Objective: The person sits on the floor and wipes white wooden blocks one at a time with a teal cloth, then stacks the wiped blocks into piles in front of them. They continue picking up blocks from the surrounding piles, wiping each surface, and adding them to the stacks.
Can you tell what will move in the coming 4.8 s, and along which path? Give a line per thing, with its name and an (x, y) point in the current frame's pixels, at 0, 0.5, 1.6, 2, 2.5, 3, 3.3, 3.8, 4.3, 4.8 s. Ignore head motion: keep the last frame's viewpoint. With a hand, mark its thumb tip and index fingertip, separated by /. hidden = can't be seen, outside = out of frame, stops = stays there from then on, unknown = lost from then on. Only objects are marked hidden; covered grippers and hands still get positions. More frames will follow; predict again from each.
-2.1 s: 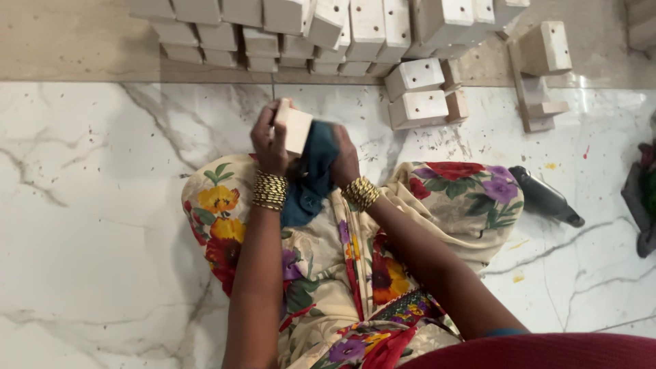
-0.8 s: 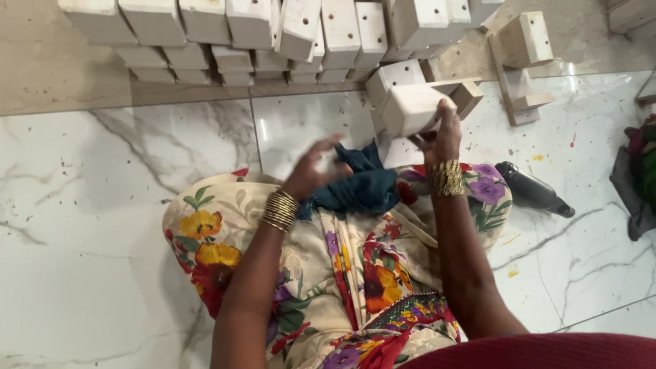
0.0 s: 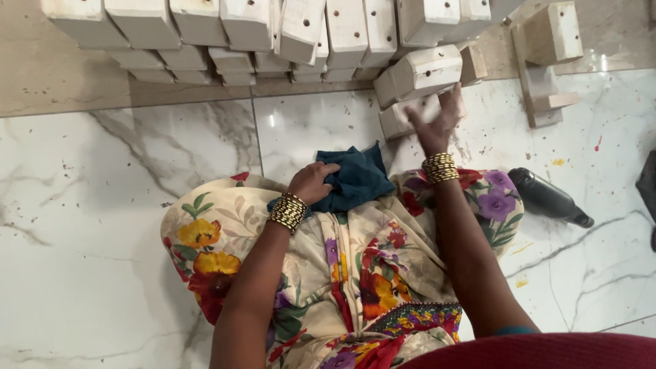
teal cloth: (352, 178) (344, 178) (343, 178) (343, 178) (343, 176) (345, 183) (331, 191) (331, 191) (339, 176) (313, 173)
white wooden block: (300, 29) (300, 29) (300, 29) (300, 29) (300, 29) (304, 2) (317, 14) (281, 163) (243, 155) (271, 154)
left hand: (330, 188)/(336, 168) (319, 186)/(323, 165) (319, 186)/(323, 166) (319, 185)/(323, 164) (319, 178)/(323, 160) (345, 194)/(337, 165) (297, 135)/(299, 120) (199, 139)/(245, 116) (159, 150)/(201, 116) (215, 134)/(248, 115)
right hand: (406, 103)/(463, 77) (393, 119)/(456, 82) (387, 119)/(450, 83) (390, 123)/(443, 78) (402, 89)/(454, 67) (276, 27)/outside (323, 27)/outside (333, 216)/(332, 191) (326, 185)/(316, 169) (324, 170)/(301, 151)

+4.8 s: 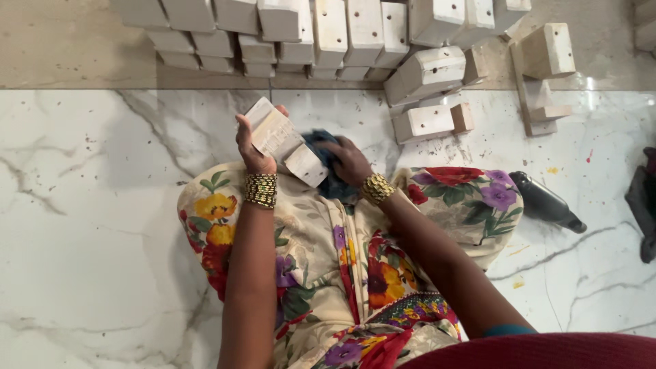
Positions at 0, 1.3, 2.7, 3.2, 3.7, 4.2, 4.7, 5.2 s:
teal cloth: (328, 159) (316, 178) (363, 169) stops
white wooden block: (285, 144) (256, 134) (440, 106) (424, 108) (430, 103) (445, 97) stops
white wooden block: (280, 18) (280, 18) (280, 18) (280, 18) (280, 18) outside outside (357, 128)
left hand: (237, 117)/(267, 104) (199, 120)/(227, 99) (320, 144)/(323, 139) (367, 148)/(359, 132) (411, 120)/(394, 114) (291, 8)/outside (300, 27)/outside (366, 172)/(360, 150)
right hand: (334, 163)/(314, 143) (327, 199)/(324, 188) (443, 112)/(461, 98) (476, 100)/(499, 89) (480, 95)/(450, 105) (453, 93)/(463, 83) (374, 116)/(374, 98) (350, 136)/(355, 111)

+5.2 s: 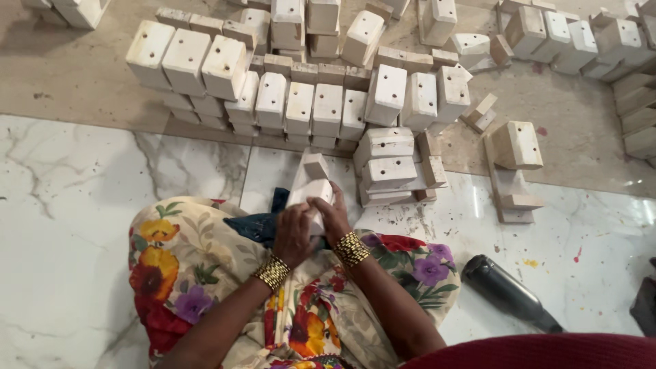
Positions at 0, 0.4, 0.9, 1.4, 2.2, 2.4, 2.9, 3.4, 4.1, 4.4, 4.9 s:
teal cloth: (261, 223) (261, 223) (271, 226) (221, 178) (273, 220) (267, 207) (267, 207) (267, 207) (277, 212) (282, 212) (300, 220)
white wooden block: (313, 190) (269, 194) (217, 176) (218, 173) (211, 180) (202, 186) (318, 188) (434, 227) (403, 219) (401, 216) (396, 217)
left hand: (321, 233)/(313, 210) (227, 162)/(248, 148) (187, 170)/(190, 147) (211, 169)/(217, 148) (179, 170)/(186, 155) (175, 180)/(186, 159) (221, 187)/(243, 162) (341, 243)/(346, 225) (336, 241)/(341, 236) (304, 216)/(292, 198) (315, 229)/(308, 210)
right hand: (312, 198)/(326, 178) (297, 233)/(304, 175) (292, 252)/(289, 221) (258, 197)/(255, 163) (287, 248)/(304, 216) (264, 228)/(275, 184) (317, 218)/(324, 192) (431, 212)/(435, 220) (409, 200)/(429, 203) (398, 201)/(438, 202) (393, 205)/(431, 199)

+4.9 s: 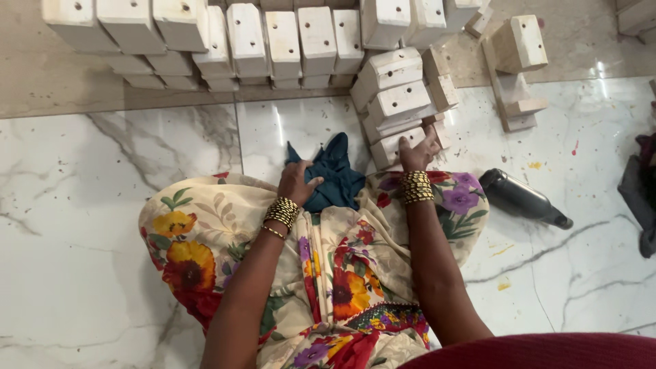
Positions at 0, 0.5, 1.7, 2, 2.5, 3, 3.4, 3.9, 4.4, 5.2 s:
teal cloth: (330, 176) (306, 176) (331, 172) (323, 170) (275, 153) (240, 119) (273, 155) (276, 124) (298, 172) (335, 185)
white wooden block: (181, 23) (181, 23) (205, 61) (240, 129) (271, 132) (266, 138) (272, 134) (279, 143) (276, 139) (334, 130)
left hand: (324, 177)/(313, 159) (297, 140)/(301, 145) (224, 83)/(168, 50) (244, 153)/(208, 122) (276, 152)/(252, 119) (286, 156)/(267, 122) (283, 150)/(268, 116) (298, 158)/(276, 125) (293, 154)/(269, 122) (323, 165)/(291, 129)
right hand: (400, 134)/(437, 120) (298, 185)/(295, 144) (302, 181)/(304, 128) (303, 184)/(305, 147) (329, 162)/(321, 129) (282, 154)/(253, 109) (300, 159)/(281, 128) (312, 124)/(317, 108) (325, 185)/(314, 167) (304, 188)/(294, 165)

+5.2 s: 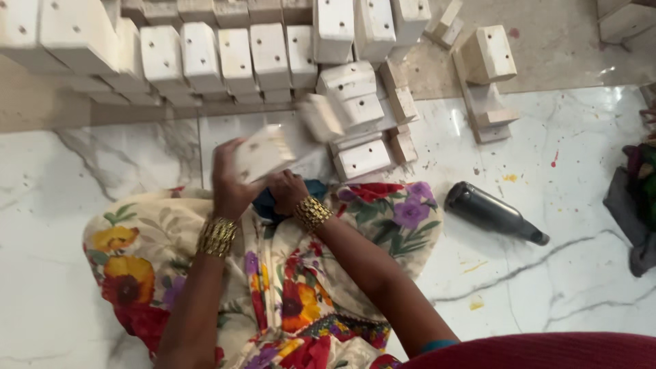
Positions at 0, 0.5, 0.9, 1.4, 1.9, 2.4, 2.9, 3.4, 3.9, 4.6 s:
teal cloth: (282, 199) (264, 194) (298, 196) (278, 195) (276, 189) (274, 191) (280, 195) (239, 138) (269, 182) (287, 134)
white wooden block: (282, 144) (375, 144) (370, 145) stops
white wooden block: (80, 33) (80, 33) (80, 33) (76, 23) (118, 33) (203, 132) (232, 147) (223, 160) (255, 153) (251, 155)
left hand: (278, 178)/(242, 142) (373, 171)/(350, 128) (308, 130)/(286, 105) (118, 36)/(35, 9) (151, 58)/(76, 31) (213, 159)/(171, 141) (228, 177)/(198, 146) (254, 176)/(219, 130) (252, 169)/(233, 137) (258, 174)/(236, 138)
right hand: (272, 201)/(262, 178) (273, 208)/(259, 179) (269, 204)/(257, 175) (278, 210)/(265, 181) (274, 205)/(266, 174) (282, 205)/(258, 179) (293, 206)/(273, 185) (248, 150)/(243, 117) (281, 198)/(257, 177) (285, 164)/(272, 141)

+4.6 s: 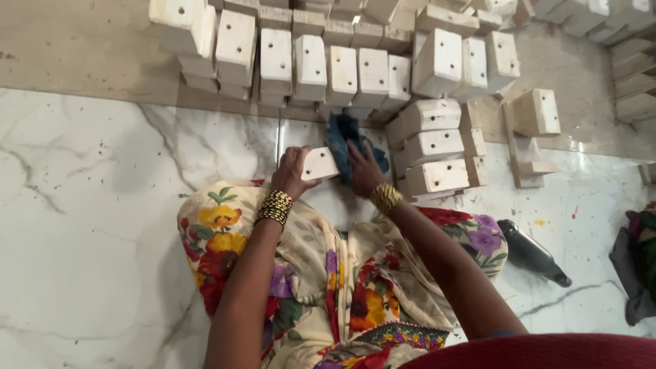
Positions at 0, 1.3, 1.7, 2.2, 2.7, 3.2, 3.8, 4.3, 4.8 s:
teal cloth: (354, 149) (336, 192) (337, 192) (343, 193) (338, 193) (337, 187) (339, 181) (341, 173) (318, 181)
white wooden block: (323, 163) (302, 152) (297, 152) (293, 152) (302, 154) (456, 101) (453, 113) stops
white wooden block: (181, 24) (181, 24) (181, 24) (181, 24) (181, 24) (181, 24) (181, 24) (184, 5) (217, 72)
left hand: (321, 181)/(311, 145) (319, 159)/(305, 134) (293, 174)/(280, 132) (291, 146)/(263, 131) (295, 177)/(270, 151) (437, 128)/(435, 81) (424, 139)/(416, 85) (209, 39)/(122, 6) (228, 101)/(176, 87)
right hand: (345, 177)/(337, 153) (322, 220)/(311, 211) (326, 218)/(312, 207) (337, 219)/(322, 208) (323, 221)/(310, 207) (318, 218)/(311, 200) (323, 204)/(315, 179) (324, 195)/(338, 153) (339, 204)/(317, 191)

